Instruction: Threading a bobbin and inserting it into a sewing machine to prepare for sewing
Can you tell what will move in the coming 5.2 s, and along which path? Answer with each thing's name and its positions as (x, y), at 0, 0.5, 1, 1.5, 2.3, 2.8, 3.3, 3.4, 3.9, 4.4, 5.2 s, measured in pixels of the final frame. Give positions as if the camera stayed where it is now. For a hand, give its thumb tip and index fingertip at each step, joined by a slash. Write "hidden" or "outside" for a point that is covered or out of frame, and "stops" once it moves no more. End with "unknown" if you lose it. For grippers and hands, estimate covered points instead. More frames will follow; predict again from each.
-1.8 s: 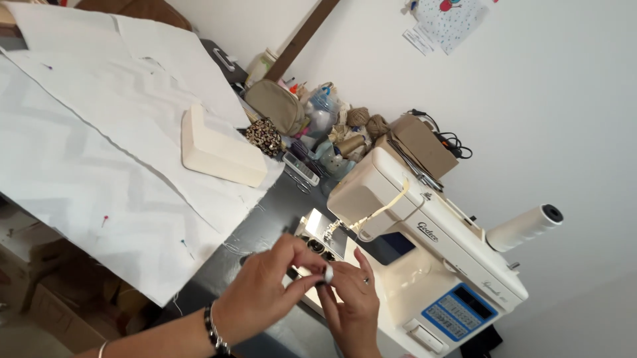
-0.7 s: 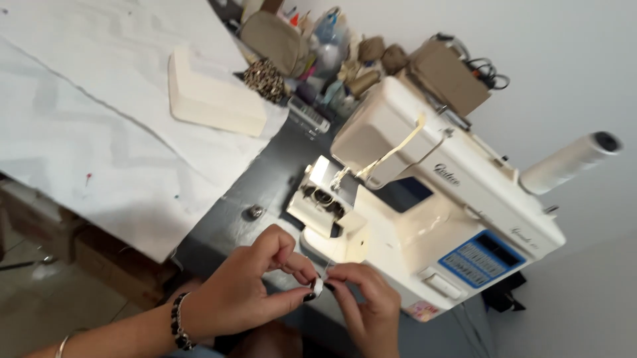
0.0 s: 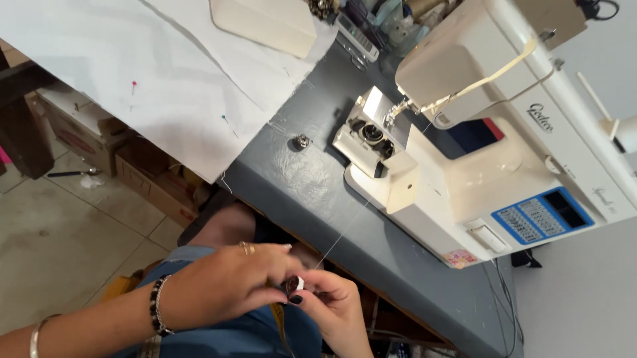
bobbin with white thread: (296, 284) (302, 279) (308, 273) (321, 273) (341, 263) (349, 254) (354, 268) (353, 269) (346, 257) (341, 266) (324, 258)
left hand: (290, 297)/(291, 278) (302, 287)/(301, 282) (303, 283)/(314, 267) (311, 288)/(324, 267) (340, 269)/(349, 260) (348, 260)/(341, 252) (349, 280)/(359, 266) (349, 277)/(359, 268) (344, 269)/(343, 253) (341, 275)/(347, 263) (325, 268)/(326, 255)
right hand: (295, 290)/(293, 277) (298, 282)/(304, 268) (321, 276)/(320, 259) (318, 282)/(312, 272) (352, 264)/(336, 261) (346, 263)/(350, 243) (358, 280)/(358, 260) (359, 272)/(349, 268) (345, 266)/(349, 252) (360, 264)/(336, 263) (322, 267)/(331, 252)

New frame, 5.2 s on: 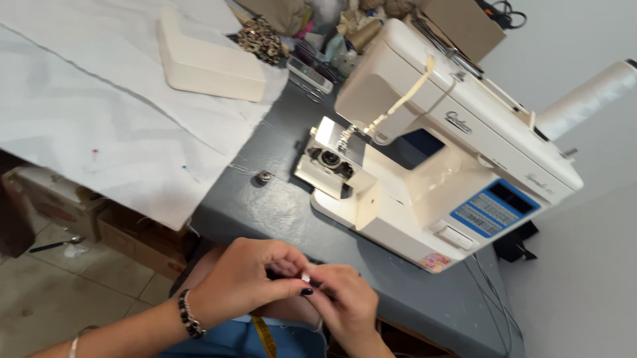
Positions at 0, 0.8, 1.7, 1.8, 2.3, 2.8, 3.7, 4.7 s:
bobbin with white thread: (305, 278) (310, 270) (311, 267) (310, 270) (314, 271) (307, 280) stops
left hand: (307, 288)/(306, 276) (312, 278)/(304, 252) (313, 278)/(291, 256) (311, 281)/(289, 256) (312, 294)/(293, 254) (305, 289)/(286, 265) stops
right hand: (304, 288)/(310, 272) (306, 281)/(313, 271) (315, 277)/(315, 262) (312, 282)/(316, 261) (311, 280)/(310, 267) (313, 282)/(308, 277) (314, 272)/(307, 281) (314, 272)/(301, 270)

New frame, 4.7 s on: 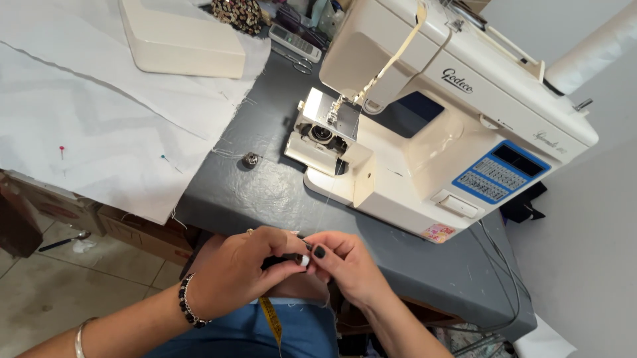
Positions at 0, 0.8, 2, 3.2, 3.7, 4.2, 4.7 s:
bobbin with white thread: (304, 261) (293, 264) (293, 259) (312, 239) (290, 277) (276, 291) (259, 308)
left hand: (299, 266)/(282, 247) (292, 273)/(263, 248) (290, 265)/(260, 243) (312, 244)/(285, 225) (290, 285)/(269, 257) (258, 273)/(255, 281) (253, 327)/(256, 301)
right hand: (310, 252)/(298, 249) (292, 274)/(304, 242) (292, 263)/(293, 251) (312, 249)/(312, 233) (290, 280)/(288, 272) (282, 314)/(269, 305) (261, 318)/(263, 301)

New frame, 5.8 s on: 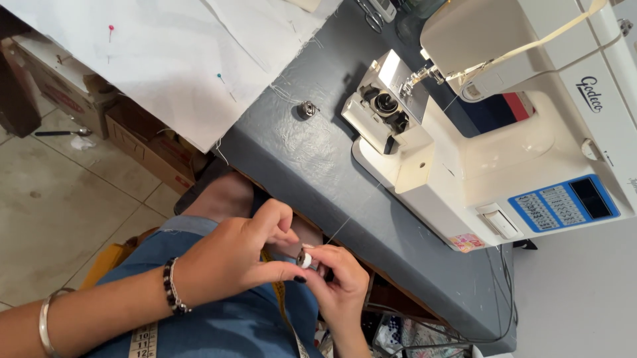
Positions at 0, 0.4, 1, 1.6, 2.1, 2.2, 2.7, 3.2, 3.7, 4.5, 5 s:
bobbin with white thread: (305, 260) (310, 264) (311, 259) (317, 255) (319, 250) (317, 250) (313, 247) (307, 248) (311, 244) (316, 251) (324, 249)
left hand: (303, 280)/(283, 234) (305, 275)/(300, 249) (308, 267)/(288, 236) (309, 262)/(317, 248) (314, 261)/(301, 231) (312, 258)/(312, 239) (315, 266)/(301, 215) (308, 253)/(304, 232) (309, 253)/(304, 216) (318, 263)/(306, 225) (318, 272)/(329, 236)
right hand: (300, 266)/(306, 252) (299, 287)/(308, 252) (305, 261)/(312, 250) (317, 261)/(312, 256) (313, 276)/(328, 236) (341, 261)/(317, 247) (313, 251)/(319, 237) (316, 247)/(306, 253) (309, 250)/(315, 238) (311, 256)/(320, 245) (324, 259)/(323, 246)

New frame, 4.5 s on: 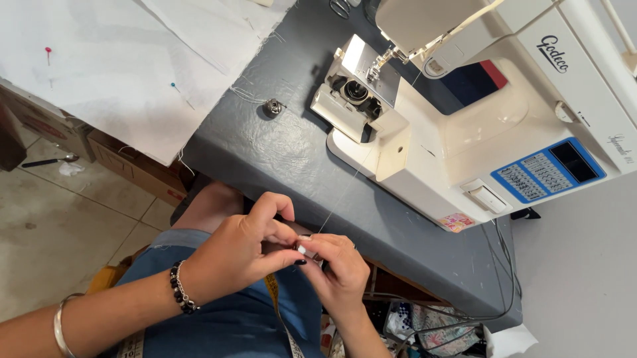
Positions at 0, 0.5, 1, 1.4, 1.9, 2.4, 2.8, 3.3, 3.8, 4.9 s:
bobbin with white thread: (301, 249) (309, 246) (307, 246) (309, 247) (291, 248) (294, 252) (289, 248) (299, 247) (304, 254) (315, 251)
left hand: (303, 261)/(287, 224) (305, 270)/(311, 232) (300, 258)/(289, 228) (299, 278)/(297, 220) (290, 261)/(277, 226) (286, 290)/(282, 207) (280, 259)/(280, 226) (291, 265)/(282, 215) (301, 257)/(299, 250) (301, 273)/(287, 248)
right hand: (297, 255)/(304, 242) (311, 256)/(309, 242) (322, 264)/(313, 238) (304, 256)/(307, 238) (297, 271)/(299, 241) (290, 259)/(294, 244) (293, 277)/(298, 235) (296, 253)/(304, 238) (316, 257)/(298, 255) (311, 258)/(311, 240)

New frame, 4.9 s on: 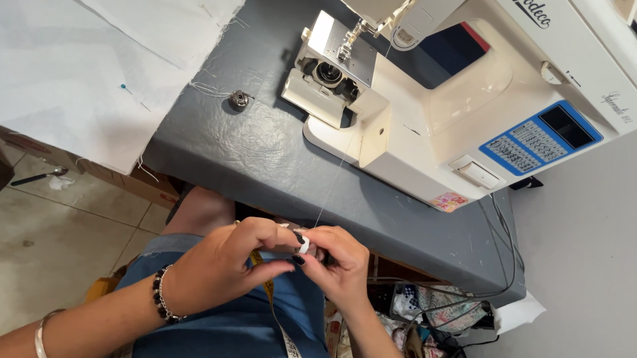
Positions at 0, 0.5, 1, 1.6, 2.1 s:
bobbin with white thread: (303, 245) (306, 241) (300, 249) (294, 245) (290, 243)
left hand: (289, 268)/(271, 245) (302, 252)/(273, 223) (298, 256)/(305, 242) (289, 255)/(263, 228) (281, 265)/(259, 225)
right hand: (299, 252)/(299, 234) (292, 258)/(309, 227) (308, 250)/(300, 244) (291, 263)/(302, 234) (285, 252)/(288, 235)

